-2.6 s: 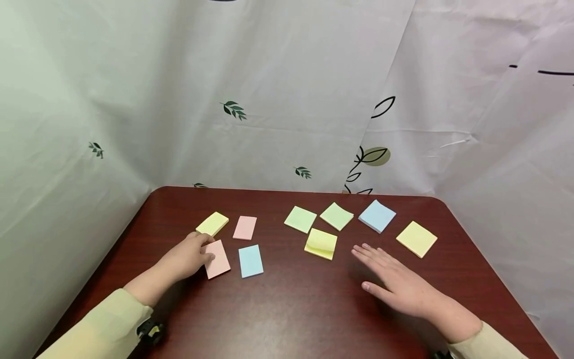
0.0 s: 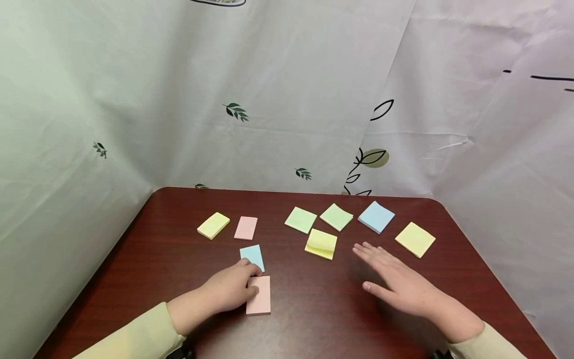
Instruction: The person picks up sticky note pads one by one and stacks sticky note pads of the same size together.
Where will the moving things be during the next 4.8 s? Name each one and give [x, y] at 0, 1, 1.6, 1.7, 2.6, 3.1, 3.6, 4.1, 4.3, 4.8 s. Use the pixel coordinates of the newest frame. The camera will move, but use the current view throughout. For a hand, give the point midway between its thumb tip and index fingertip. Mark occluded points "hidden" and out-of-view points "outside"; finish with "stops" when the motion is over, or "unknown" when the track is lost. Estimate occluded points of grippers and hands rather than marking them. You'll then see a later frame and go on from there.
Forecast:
left hand: [252, 287] [256, 299] [241, 268] [238, 267] unknown
right hand: [357, 270] [360, 272] [359, 269] [360, 269] [318, 272] [279, 292] [262, 296] [260, 299] [262, 299] [267, 297]

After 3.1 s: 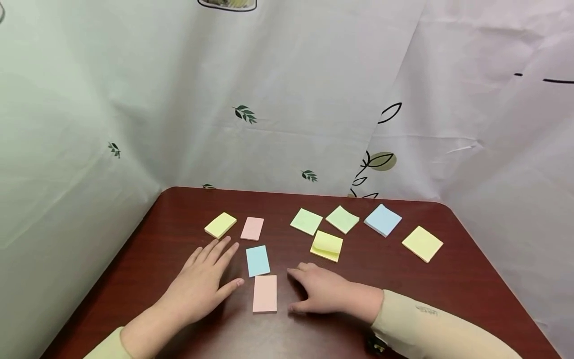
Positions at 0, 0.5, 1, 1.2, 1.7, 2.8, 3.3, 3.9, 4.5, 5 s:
right hand: [284, 292] [267, 295] [265, 299] [267, 299] [272, 297] [273, 298] unknown

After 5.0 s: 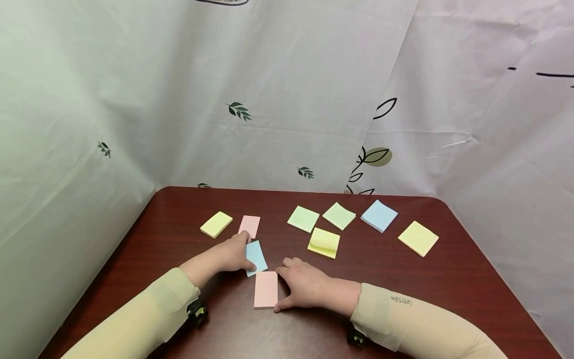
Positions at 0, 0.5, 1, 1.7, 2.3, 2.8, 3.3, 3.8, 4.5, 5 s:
small blue sticky note pad: [256, 257] [255, 259] [255, 259] [251, 258] [250, 253] [243, 251] [240, 259] [235, 269] [233, 273] [236, 287]
left hand: [247, 261] [250, 260] [250, 265] [243, 268] [237, 261] [230, 251] [226, 258] [221, 266] [214, 278] [217, 300]

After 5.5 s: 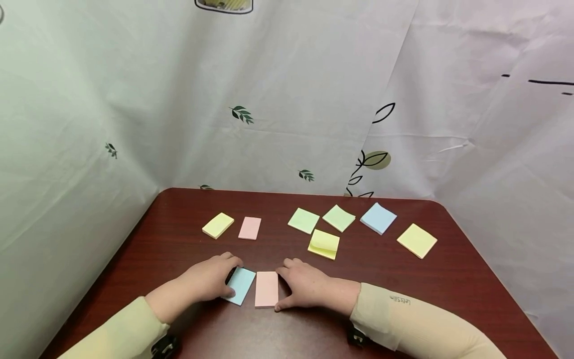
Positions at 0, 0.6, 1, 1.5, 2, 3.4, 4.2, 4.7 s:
small blue sticky note pad: [239, 285] [239, 289] [238, 291] [238, 291] [237, 291] [241, 280] [261, 287] [262, 288]
left hand: [230, 286] [237, 291] [236, 292] [237, 293] [236, 294] [233, 271] [253, 279] [255, 281]

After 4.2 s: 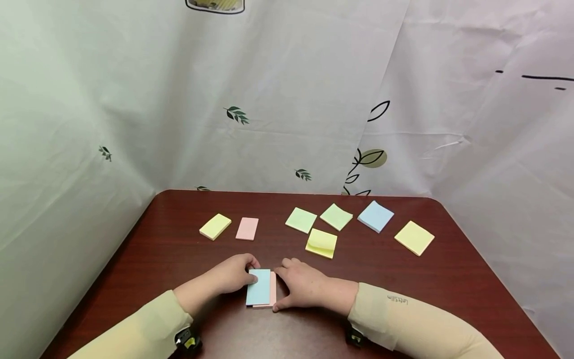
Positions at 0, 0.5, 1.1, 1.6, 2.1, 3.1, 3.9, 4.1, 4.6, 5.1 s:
left hand: [251, 280] [252, 281] [256, 282] [257, 282] [258, 282] [260, 294] [260, 287] [256, 270] [239, 255] [237, 248]

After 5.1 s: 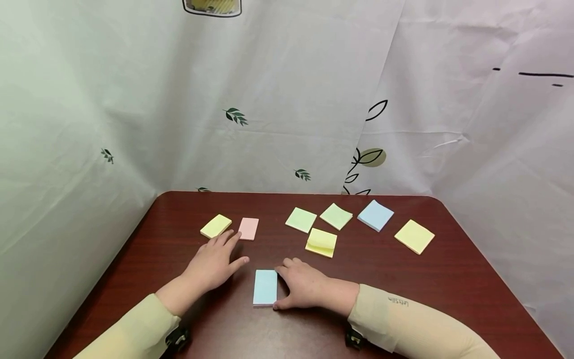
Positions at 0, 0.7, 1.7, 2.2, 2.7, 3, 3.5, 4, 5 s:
small pink sticky note pad: [248, 228] [249, 229] [252, 227] [250, 229] [246, 229] [244, 234] [238, 249] [232, 267] [233, 288]
left hand: [237, 248] [242, 231] [248, 227] [249, 228] [241, 222] [236, 226] [229, 243] [223, 261] [226, 284]

